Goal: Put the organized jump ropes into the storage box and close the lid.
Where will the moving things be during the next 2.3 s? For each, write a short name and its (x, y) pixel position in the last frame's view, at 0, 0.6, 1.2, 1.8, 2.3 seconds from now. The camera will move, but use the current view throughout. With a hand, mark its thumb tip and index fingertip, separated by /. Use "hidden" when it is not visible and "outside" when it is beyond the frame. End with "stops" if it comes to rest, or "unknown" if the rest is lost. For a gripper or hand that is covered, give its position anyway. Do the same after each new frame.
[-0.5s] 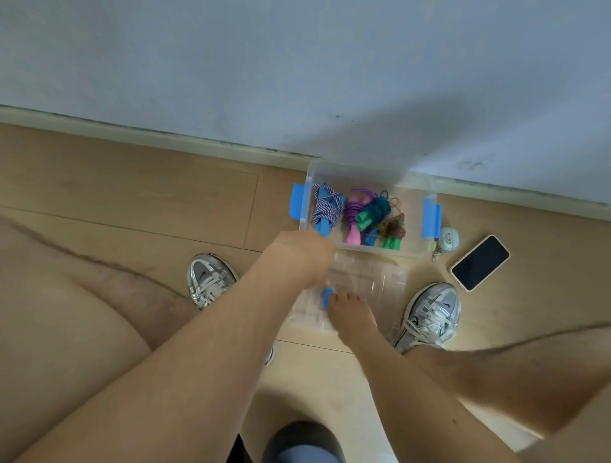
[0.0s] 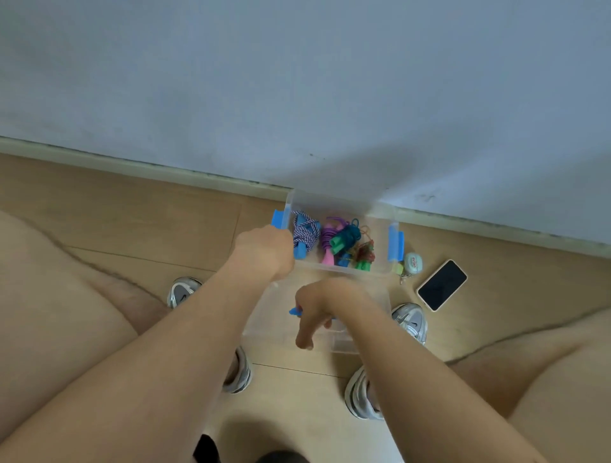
clear plastic lid with blue handle: (318, 310) (349, 239) (342, 231) stops
left hand: (277, 253)/(280, 247) (272, 212)/(270, 223) (281, 257)/(282, 251) (285, 253)/(269, 232) (293, 252)/(285, 236)
right hand: (306, 346)/(311, 324) (342, 268)/(332, 222) (322, 256)/(332, 224) (363, 246)/(392, 244) (363, 244)/(395, 239)

